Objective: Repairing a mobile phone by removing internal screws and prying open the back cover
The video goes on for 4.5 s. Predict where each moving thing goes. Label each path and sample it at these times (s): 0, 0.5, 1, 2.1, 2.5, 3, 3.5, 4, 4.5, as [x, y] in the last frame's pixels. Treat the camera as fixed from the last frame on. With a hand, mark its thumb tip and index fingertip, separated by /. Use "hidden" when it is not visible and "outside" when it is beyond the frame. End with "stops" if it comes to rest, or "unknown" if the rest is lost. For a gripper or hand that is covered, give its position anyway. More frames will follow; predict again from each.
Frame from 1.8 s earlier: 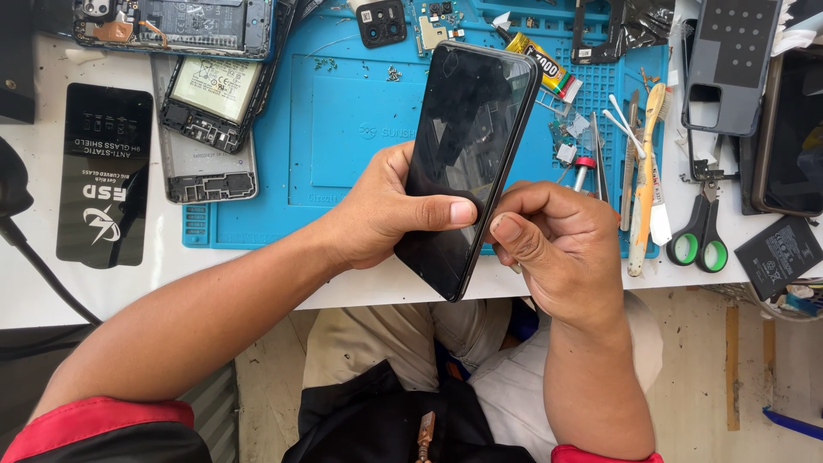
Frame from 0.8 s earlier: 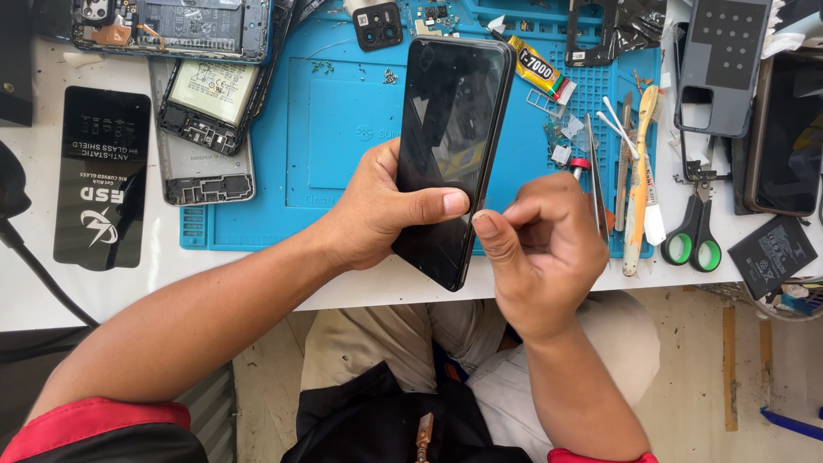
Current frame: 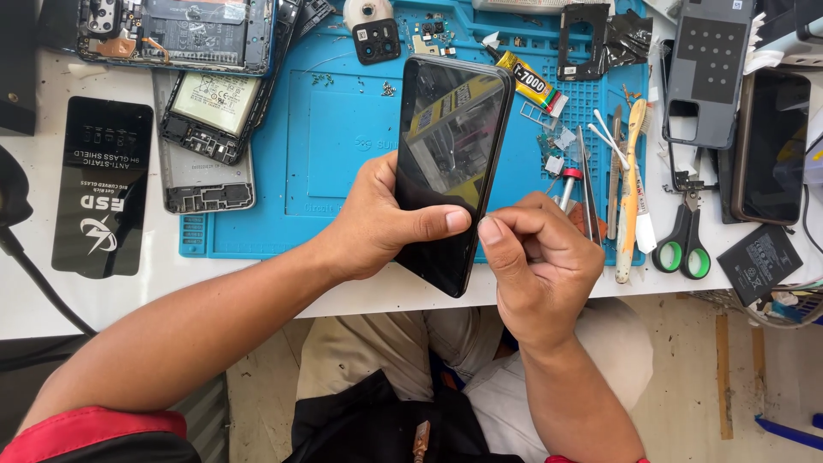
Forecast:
black smartphone: [450, 172] [456, 174] [438, 166] [457, 185] [440, 161] [416, 140] [413, 140] [411, 138] [402, 132]
left hand: [465, 220]/[461, 180] [466, 221]/[460, 182] [454, 203]/[443, 175] [465, 225]/[456, 198] [451, 197]/[441, 176] [438, 168]/[422, 157] [435, 168]/[419, 155] [433, 165]/[419, 145] [425, 150]/[420, 141]
right hand: [488, 218]/[487, 233] [492, 215]/[491, 228] [475, 220]/[471, 231] [487, 227]/[488, 240] [476, 230]/[473, 222] [458, 243]/[457, 241] [454, 243]/[452, 240] [452, 236]/[452, 233] [529, 186]/[524, 173]

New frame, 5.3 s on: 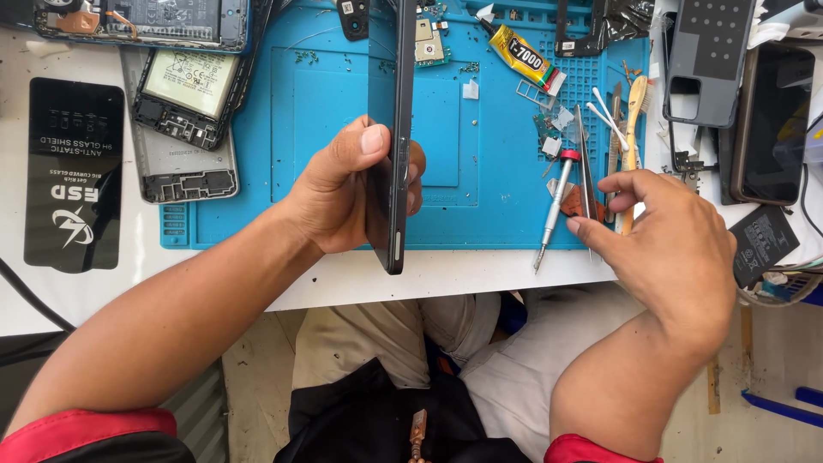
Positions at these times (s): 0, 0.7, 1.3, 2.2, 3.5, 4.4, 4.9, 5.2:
black smartphone: [391, 129] [384, 133] [404, 132] [394, 113] [397, 120] [382, 100] [378, 105] [388, 107]
orange-handled pry blade: [579, 202] [581, 204] [623, 183] [470, 244] [456, 249] [434, 220] [472, 209] [568, 208]
metal tweezers: [585, 170] [598, 160] [556, 150] stops
left hand: [381, 135]/[400, 176] [369, 138]/[387, 164] [408, 143]/[420, 156] [419, 147]/[414, 123] [425, 155]/[407, 130] [415, 137]/[400, 114] [411, 134]/[395, 111] [416, 138]/[405, 104]
right hand: [576, 217]/[603, 192] [578, 225]/[590, 188] [619, 193]/[633, 202] [475, 232]/[457, 204] [462, 238]/[454, 218] [471, 207]/[470, 185] [496, 194]/[494, 176] [594, 186]/[598, 163]

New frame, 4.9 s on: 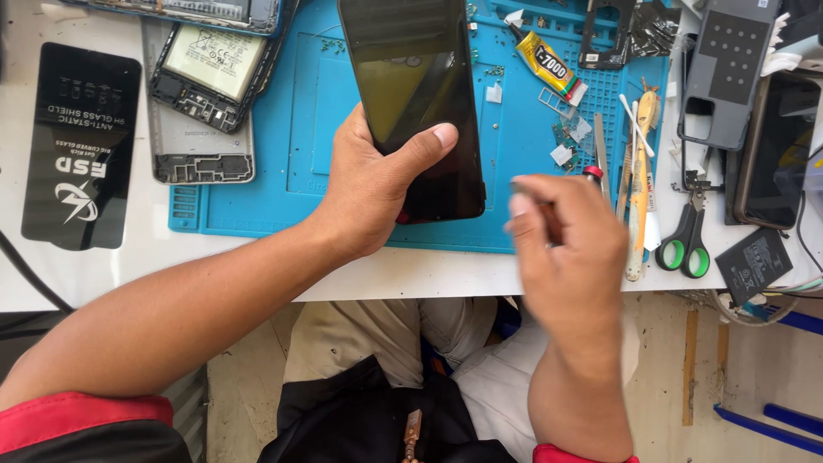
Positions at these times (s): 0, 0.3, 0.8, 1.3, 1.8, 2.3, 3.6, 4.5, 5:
black smartphone: [415, 100] [424, 104] [427, 105] [441, 111] [447, 112] [435, 112] [432, 116] [422, 109] [427, 108]
orange-handled pry blade: [540, 212] [613, 218] [597, 221] stops
black SIM tray with card: hidden hidden hidden [489, 204] [490, 203] [491, 203] [521, 194] [529, 97] [528, 94]
left hand: [447, 132]/[430, 108] [451, 137]/[438, 102] [456, 142]/[448, 106] [463, 153]/[445, 132] [468, 152]/[455, 131] [458, 144]/[442, 127] [455, 141]/[442, 119] [452, 138]/[443, 108] [454, 143]/[441, 115]
right hand: [524, 198]/[522, 181] [615, 197]/[619, 175] [609, 198]/[621, 188] [497, 215]/[491, 204] [496, 216]/[495, 204] [493, 212]/[483, 193] [543, 194]/[525, 165] [534, 107]/[544, 82] [524, 108]/[536, 98]

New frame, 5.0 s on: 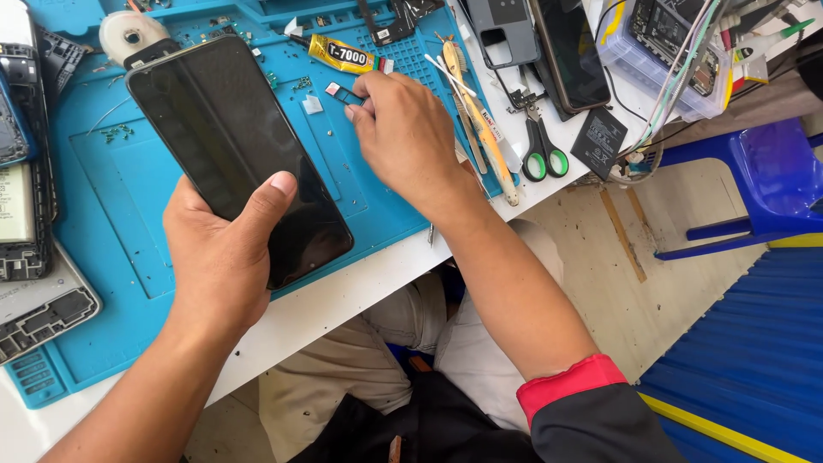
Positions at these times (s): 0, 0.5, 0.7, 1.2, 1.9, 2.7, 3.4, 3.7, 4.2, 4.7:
black smartphone: [240, 159] [238, 157] [237, 158] [286, 175] [332, 216] [354, 256] [285, 144] [245, 159] [244, 178] [244, 188]
left hand: [284, 179]/[263, 157] [284, 177]/[262, 156] [283, 176]/[263, 153] [310, 199]/[298, 178] [331, 247]/[340, 208] [295, 223]/[355, 245] [227, 157]/[280, 124] [211, 148]/[252, 142] [209, 150]/[253, 173] [219, 150]/[260, 179]
right hand: [349, 109]/[355, 95] [349, 112]/[355, 95] [351, 114]/[355, 92] [365, 158]/[342, 143] [410, 144]/[373, 130] [431, 169]/[385, 141] [364, 218]/[390, 150] [307, 275]/[345, 210] [294, 303]/[331, 236] [294, 319]/[329, 244]

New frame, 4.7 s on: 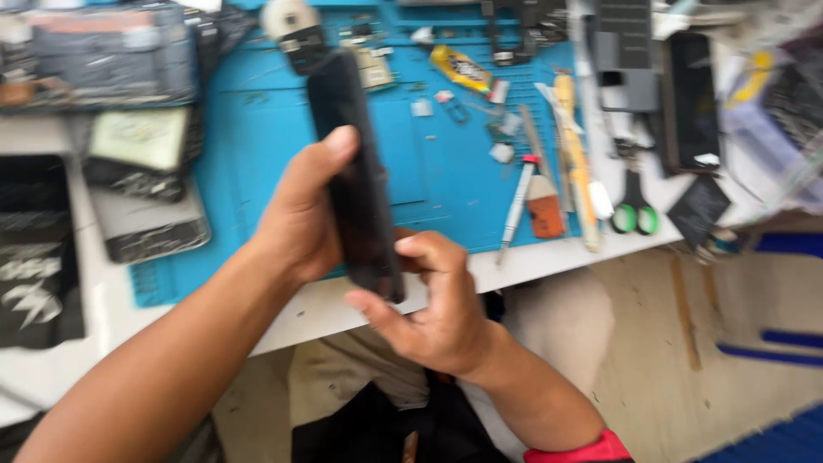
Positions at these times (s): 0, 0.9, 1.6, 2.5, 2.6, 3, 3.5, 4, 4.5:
black smartphone: [354, 174] [357, 187] [353, 182] [364, 203] [365, 202] [359, 202] [359, 201] [353, 202] [352, 199]
left hand: [344, 136]/[367, 168] [348, 140]/[368, 177] [345, 146]/[363, 177] [356, 168]/[368, 202] [357, 166]/[369, 206] [351, 165]/[365, 210] [351, 164]/[365, 204] [346, 164]/[359, 195] [344, 163]/[355, 193]
right hand: [360, 304]/[413, 245] [359, 323]/[403, 257] outside outside outside outside outside outside outside

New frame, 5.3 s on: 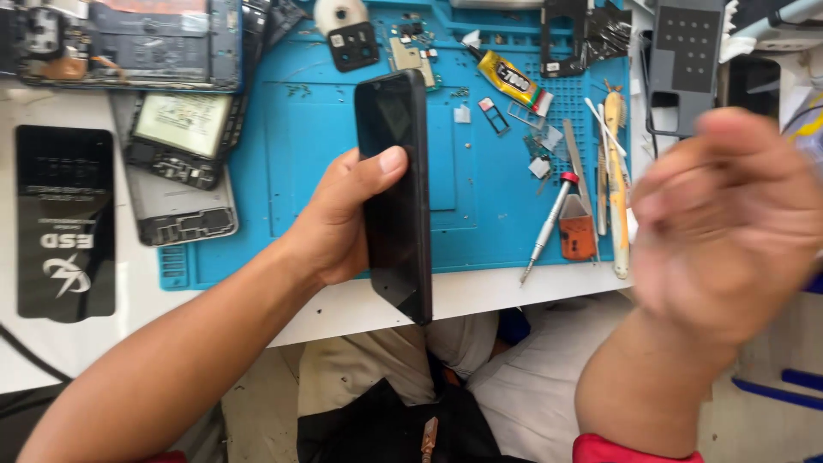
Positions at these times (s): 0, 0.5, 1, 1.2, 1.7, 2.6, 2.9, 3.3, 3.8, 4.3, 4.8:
black smartphone: [396, 193] [415, 212] [422, 216] [424, 219] [424, 219] [420, 217] [411, 212] [414, 216] [410, 209] [420, 227] [424, 230]
left hand: [401, 158]/[435, 163] [424, 181]/[428, 184] [435, 198]/[435, 196] [435, 200]/[436, 193] [436, 202]/[435, 193] [432, 198]/[429, 191] [433, 200]/[416, 197] [434, 207]/[431, 201] [422, 189]/[410, 192] [452, 206]/[442, 200] [447, 211]/[445, 206]
right hand: [697, 183]/[722, 137] [496, 238]/[498, 229] [471, 238]/[468, 224] [469, 240]/[469, 225] [467, 239]/[469, 226] [459, 231]/[465, 224] [460, 227]/[466, 214] [465, 228]/[461, 216] [447, 243]/[453, 214] [447, 238]/[463, 209] [479, 219]/[490, 210]

